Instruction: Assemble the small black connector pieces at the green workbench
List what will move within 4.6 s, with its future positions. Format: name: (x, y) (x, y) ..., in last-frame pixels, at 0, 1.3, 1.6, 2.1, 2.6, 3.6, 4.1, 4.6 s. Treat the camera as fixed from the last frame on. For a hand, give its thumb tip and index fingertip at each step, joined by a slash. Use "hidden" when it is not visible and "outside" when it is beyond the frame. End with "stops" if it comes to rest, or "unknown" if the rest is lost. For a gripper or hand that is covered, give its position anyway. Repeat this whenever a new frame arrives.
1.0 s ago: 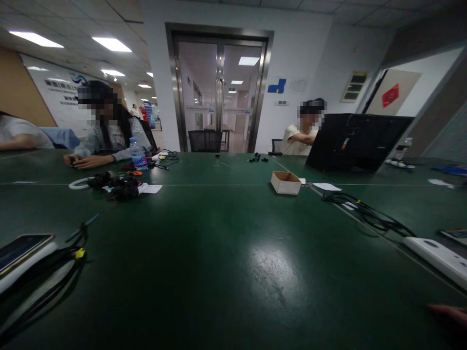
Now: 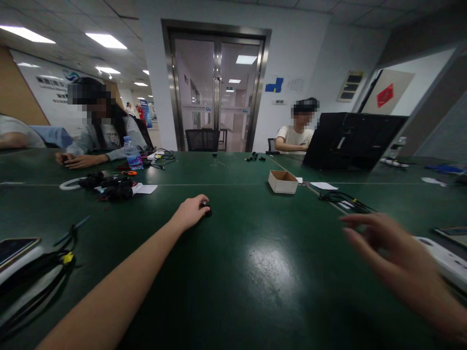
small black connector with metal tip: (207, 208) (222, 195) stops
left hand: (208, 209)/(208, 203) (214, 190)/(206, 192) (216, 191)/(207, 194) (217, 192)/(210, 194) (217, 192)/(215, 191) (217, 190)/(213, 198) (215, 190)/(212, 202) (213, 191)/(212, 204)

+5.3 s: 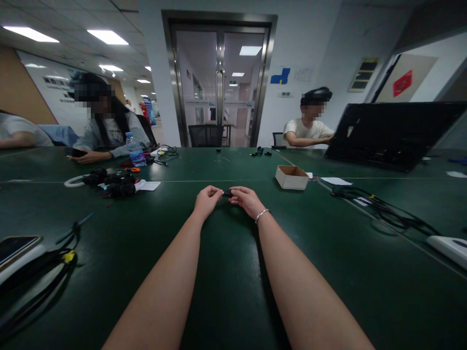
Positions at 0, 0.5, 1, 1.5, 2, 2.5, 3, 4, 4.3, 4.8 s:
small black connector with metal tip: (227, 193) (224, 191) (225, 193) (225, 193) (225, 194) (226, 194) (226, 194) (222, 196) (224, 200) (222, 204)
left hand: (223, 190)/(221, 193) (218, 185)/(217, 197) (221, 188)/(220, 188) (218, 189)/(219, 189) (218, 190)/(221, 189) (220, 192)/(221, 188) (219, 194)/(220, 186) (216, 190)/(222, 191) (219, 194)/(221, 196) (219, 202)/(220, 200)
right hand: (231, 192)/(230, 189) (228, 193)/(228, 188) (229, 192)/(230, 189) (228, 192)/(230, 189) (228, 193)/(230, 190) (229, 193)/(230, 190) (229, 193)/(229, 190) (227, 197)/(226, 192) (225, 203)/(226, 195) (223, 208)/(225, 201)

